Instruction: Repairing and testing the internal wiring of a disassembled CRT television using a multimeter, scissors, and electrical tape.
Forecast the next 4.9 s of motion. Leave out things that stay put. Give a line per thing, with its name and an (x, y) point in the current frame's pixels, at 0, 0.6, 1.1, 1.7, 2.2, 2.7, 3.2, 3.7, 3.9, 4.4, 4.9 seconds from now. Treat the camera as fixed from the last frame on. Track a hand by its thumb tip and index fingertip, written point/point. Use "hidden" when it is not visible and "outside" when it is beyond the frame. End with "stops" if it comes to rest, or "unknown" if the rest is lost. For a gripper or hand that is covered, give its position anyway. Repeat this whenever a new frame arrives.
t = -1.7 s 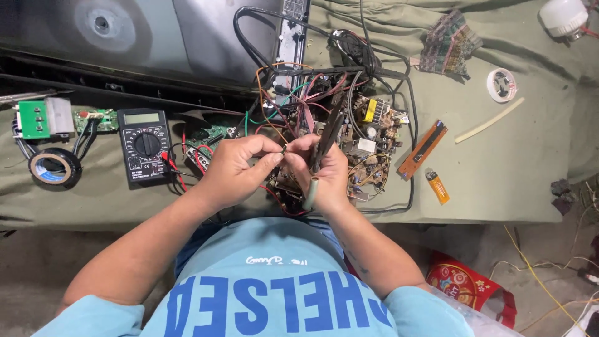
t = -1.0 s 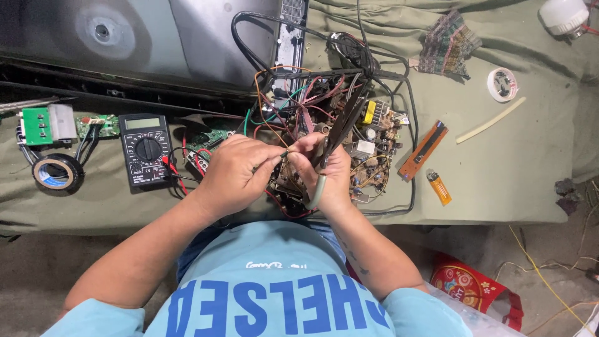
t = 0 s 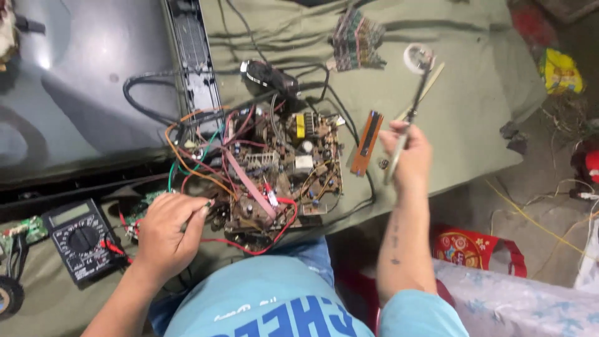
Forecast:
metal scissors with pale handles: (410, 117) (426, 143) (425, 138) (425, 135) (426, 137) (424, 142) stops
roll of black electrical tape: (6, 298) (6, 298) (6, 298) (6, 298) (6, 298) (6, 298) (6, 298) (6, 298) (6, 298) (43, 261) (96, 209)
spliced green and black wire: (210, 203) (205, 195) (209, 193) (210, 193) (210, 194) (227, 202) (227, 206) (214, 212) (228, 210) (232, 211) (226, 194)
left hand: (204, 208)/(209, 206) (200, 202)/(206, 196) (203, 199)/(208, 194) (206, 198)/(210, 192) (205, 196)/(211, 194) (223, 201)/(222, 206) (224, 209)/(226, 212) (198, 214)/(202, 211) (105, 235)/(109, 233) (19, 283)/outside (84, 223)/(71, 204)
right hand: (380, 133)/(389, 126) (418, 151)/(421, 159) (418, 145)/(426, 152) (419, 145)/(423, 151) (424, 146)/(433, 148) (262, 191)/(250, 181) (228, 211)/(220, 207) (227, 211)/(227, 210) (232, 212)/(232, 211) (233, 213)/(234, 211) (228, 191)/(228, 190)

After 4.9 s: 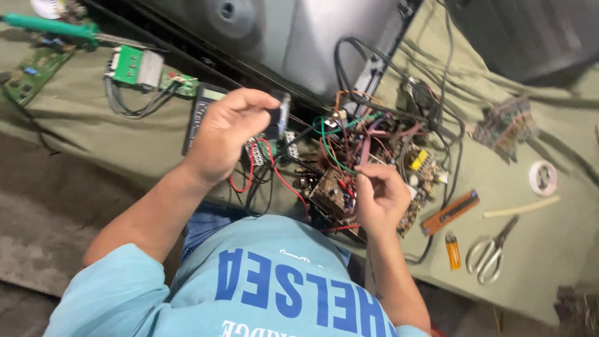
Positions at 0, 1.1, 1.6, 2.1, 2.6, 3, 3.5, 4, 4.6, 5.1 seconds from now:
roll of black electrical tape: (282, 116) (336, 137) (338, 139) (340, 141) (340, 141) (331, 144) (332, 153) (330, 173) (351, 172) (421, 171)
spliced green and black wire: (356, 172) (334, 162) (339, 162) (343, 165) (345, 167) (341, 168) (339, 170) (332, 186) (345, 168) (355, 153)
left hand: (268, 120)/(273, 100) (324, 161)/(344, 132) (333, 165)/(356, 144) (336, 169)/(357, 153) (341, 168)/(361, 154) (335, 168)/(350, 161) (329, 168)/(337, 168) (326, 177)/(339, 156) (330, 159)/(346, 149) (347, 155)/(354, 165)
right hand: (360, 172)/(360, 171) (339, 161)/(356, 141) (341, 163)/(353, 150) (346, 164)/(348, 163) (352, 169)/(349, 175) (346, 170)/(345, 174) (349, 172)/(353, 165) (334, 189)/(351, 162) (357, 184)/(357, 170) (437, 182)/(432, 165)

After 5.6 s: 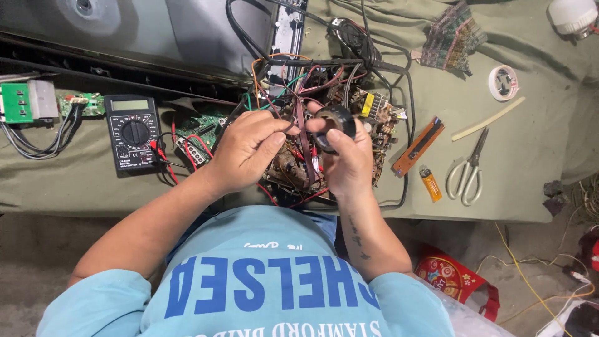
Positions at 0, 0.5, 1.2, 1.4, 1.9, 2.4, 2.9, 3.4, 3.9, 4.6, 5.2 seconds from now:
roll of black electrical tape: (333, 127) (314, 117) (315, 118) (318, 118) (316, 118) (317, 122) (308, 149) (304, 148) (299, 150) stops
spliced green and black wire: (290, 127) (291, 137) (289, 137) (292, 136) (290, 135) (291, 137) (284, 130) (283, 133) (281, 136) (281, 131) (284, 130)
left hand: (280, 128)/(296, 133) (288, 139)/(292, 143) (286, 137)/(292, 141) (287, 138)/(294, 136) (285, 138)/(294, 136) (285, 139)/(293, 145) (280, 131)/(282, 139) (278, 139)/(282, 137) (281, 146)/(279, 135) (276, 134)/(277, 140) (280, 129)/(275, 152)
right hand: (329, 129)/(322, 126) (295, 136)/(304, 119) (292, 134)/(305, 120) (294, 133)/(308, 118) (291, 133)/(305, 120) (293, 137)/(305, 125) (308, 161)/(300, 155) (299, 159)/(302, 154) (293, 162)/(299, 156) (288, 164)/(295, 159) (291, 162)/(297, 163)

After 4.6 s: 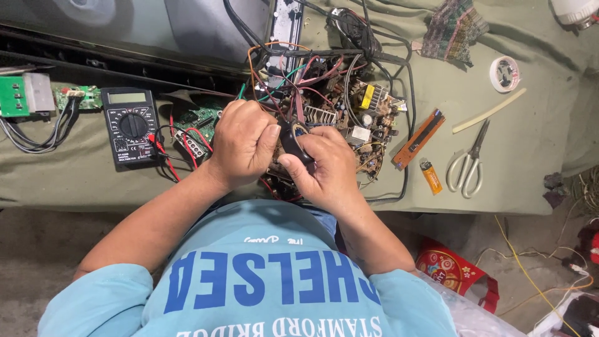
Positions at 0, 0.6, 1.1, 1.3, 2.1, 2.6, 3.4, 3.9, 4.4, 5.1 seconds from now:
roll of black electrical tape: (296, 145) (297, 142) (288, 120) (287, 112) (281, 82) (270, 94) (288, 70) (272, 112) (281, 166) (272, 162)
spliced green and black wire: (278, 124) (281, 122) (281, 140) (286, 145) (287, 135) (281, 128) (283, 114) (283, 115) (283, 117) (279, 119)
left hand: (273, 126)/(274, 132) (277, 121)/(273, 145) (282, 132)/(271, 157) (284, 139)/(267, 160) (286, 138)/(271, 158) (282, 132)/(271, 152) (280, 123)/(290, 121) (281, 115)/(265, 130) (274, 113)/(283, 123) (275, 117)/(280, 121)
right hand: (285, 157)/(293, 152) (288, 154)/(295, 155) (284, 141)/(281, 141) (290, 132)/(276, 120) (315, 108)/(262, 91) (311, 118)/(265, 109) (289, 105)/(269, 72) (280, 148)/(262, 138) (283, 179)/(277, 180) (279, 168)/(272, 171)

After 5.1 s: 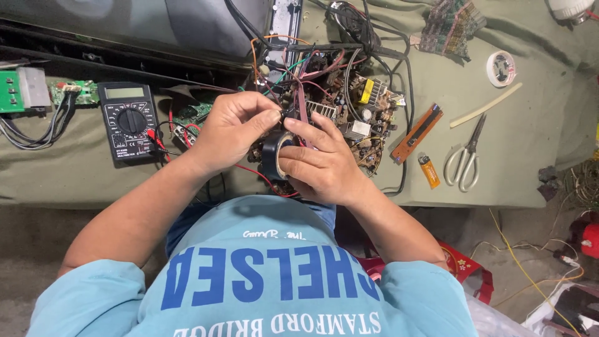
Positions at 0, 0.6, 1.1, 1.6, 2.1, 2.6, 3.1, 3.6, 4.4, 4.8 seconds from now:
metal scissors with pale handles: (469, 152) (469, 152) (469, 152) (476, 148) (478, 161) (423, 163) (293, 158) (287, 147) (291, 142) (284, 131)
roll of black electrical tape: (276, 157) (285, 155) (281, 141) (282, 112) (289, 105) (295, 73) (294, 65) (296, 67) (302, 72) (295, 69)
spliced green and black wire: (283, 114) (287, 123) (270, 119) (263, 97) (272, 77) (274, 57) (271, 55) (270, 60) (277, 67) (275, 64)
left hand: (279, 112)/(284, 116) (287, 126)/(284, 125) (271, 120)/(263, 121) (263, 101)/(258, 100) (272, 82)/(269, 81) (278, 60)/(270, 67) (276, 58)/(268, 65) (272, 64)/(267, 70) (284, 70)/(278, 74) (279, 70)/(274, 76)
right hand: (283, 163)/(277, 167) (285, 171)/(281, 166) (421, 145)/(439, 133) (459, 167)/(467, 166) (474, 169)/(471, 171) (401, 163)/(378, 164) (328, 205)/(260, 180) (311, 187)/(260, 169) (308, 174)/(261, 164) (297, 157)/(258, 164)

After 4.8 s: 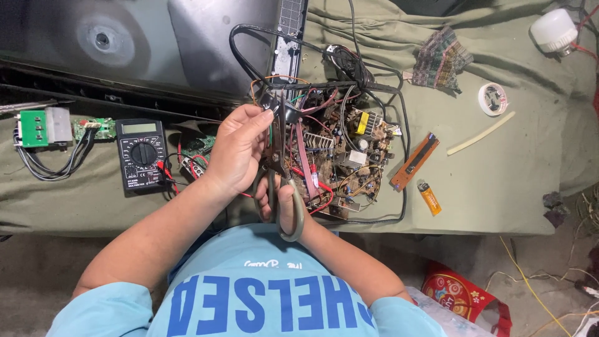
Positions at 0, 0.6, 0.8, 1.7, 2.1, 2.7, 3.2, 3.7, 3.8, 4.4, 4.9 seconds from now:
metal scissors with pale handles: (279, 166) (278, 168) (279, 165) (286, 170) (346, 197) (478, 187) (476, 180) stops
roll of black electrical tape: (288, 110) (285, 111) (288, 114) (291, 123) (297, 113) (300, 123) (300, 128) (293, 140) (290, 143) (432, 149) (419, 160)
spliced green and black wire: (270, 107) (267, 109) (269, 118) (272, 120) (264, 122) (267, 132) (272, 136) (277, 150) (276, 154) (270, 144) (281, 143)
left hand: (274, 112)/(269, 117) (271, 117)/(267, 120) (275, 122)/(270, 126) (275, 128)/(271, 130) (266, 124)/(261, 120) (264, 137)/(259, 137) (273, 140)/(265, 142) (281, 154)/(277, 154) (280, 157)/(276, 157) (268, 147)/(268, 148) (279, 145)/(282, 141)
right hand: (292, 188)/(257, 195) (293, 201)/(254, 196) (301, 208)/(253, 185) (298, 201)/(264, 196) (373, 193)/(349, 187) (460, 186)/(468, 197) (469, 174)/(481, 172) (294, 169)/(310, 120) (282, 172)/(295, 127) (415, 155)/(428, 152) (374, 144)/(382, 135)

